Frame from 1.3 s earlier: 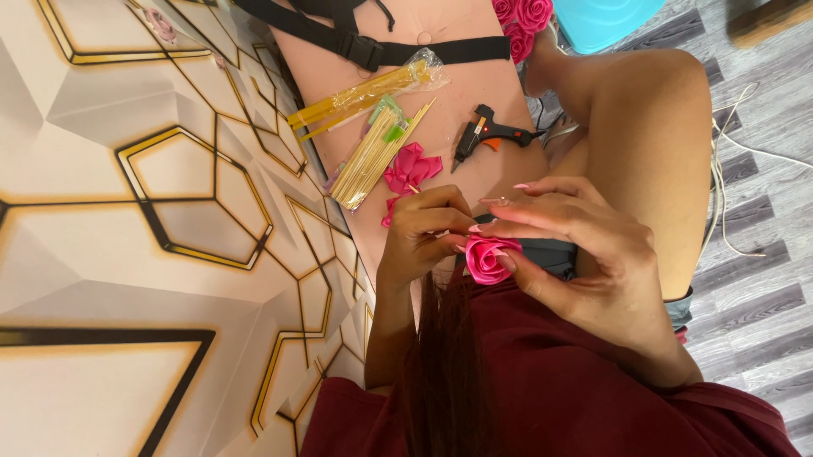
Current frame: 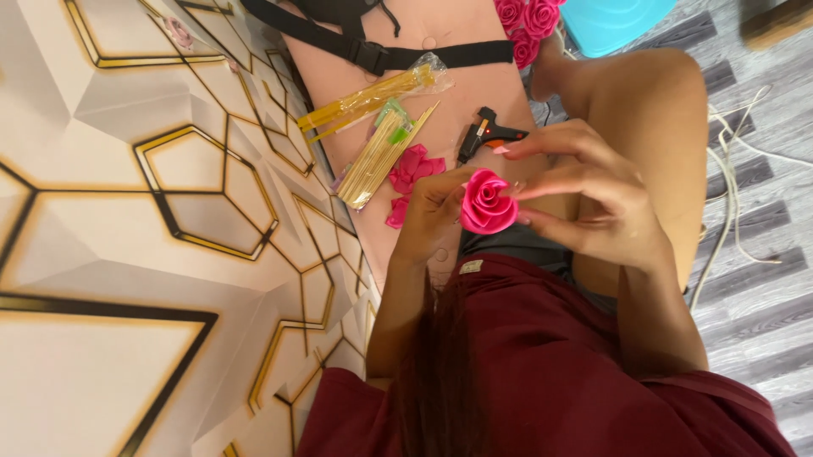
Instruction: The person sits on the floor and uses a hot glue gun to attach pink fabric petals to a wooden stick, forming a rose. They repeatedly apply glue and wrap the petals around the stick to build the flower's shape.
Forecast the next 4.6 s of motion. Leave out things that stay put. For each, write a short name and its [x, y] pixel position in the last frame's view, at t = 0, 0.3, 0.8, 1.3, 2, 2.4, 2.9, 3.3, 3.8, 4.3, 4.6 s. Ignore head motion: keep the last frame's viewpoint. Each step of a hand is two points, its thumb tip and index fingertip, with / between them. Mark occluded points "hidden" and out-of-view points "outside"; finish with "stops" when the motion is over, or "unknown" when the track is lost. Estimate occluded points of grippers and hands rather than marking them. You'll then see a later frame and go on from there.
pink fabric rose on a wooden stick: [488, 203] [509, 206] [585, 210] [676, 236] [654, 211] [665, 212] [675, 213] [670, 231] [675, 236] [673, 227] [676, 224]
left hand: [463, 193]/[494, 209] [491, 194]/[506, 219] [547, 228]/[544, 188] [610, 239]/[601, 218] [609, 218]/[595, 199] [605, 216]/[596, 201] [617, 215]/[603, 205] [622, 236]/[604, 215] [622, 245]/[604, 219] [623, 232]/[611, 217] [621, 233]/[611, 218]
right hand: [515, 214]/[517, 194] [528, 207]/[537, 205] [631, 208]/[626, 203] [737, 249]/[728, 214] [742, 220]/[712, 202] [699, 252]/[714, 201] [708, 223]/[721, 215] [676, 276]/[721, 214] [744, 220]/[710, 209] [732, 222]/[719, 198] [729, 204]/[713, 191]

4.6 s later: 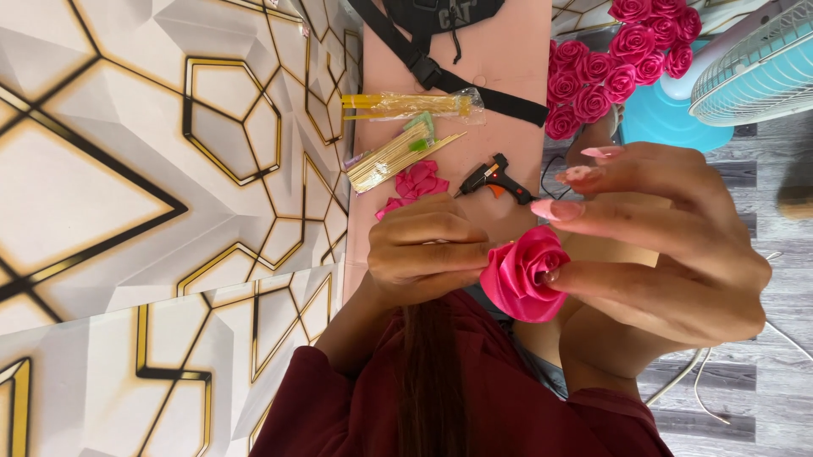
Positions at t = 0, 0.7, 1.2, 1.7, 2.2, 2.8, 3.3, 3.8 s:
pink fabric rose on a wooden stick: [525, 275] [512, 283] [514, 283] [512, 289] [521, 289] [517, 294] [516, 295] [502, 252]
left hand: [492, 270]/[492, 256] [488, 271]/[489, 249] [491, 252]/[484, 255] [486, 262]/[493, 258] [506, 260]/[482, 265] [499, 265]/[486, 262] [498, 268]/[493, 255] [489, 244]/[495, 225]
right hand: [553, 270]/[551, 258] [542, 279]/[535, 269] [539, 290]/[521, 268] [535, 306]/[507, 279] [570, 298]/[541, 276] [548, 304]/[524, 281] [548, 298]/[519, 282] [530, 260]/[548, 239]

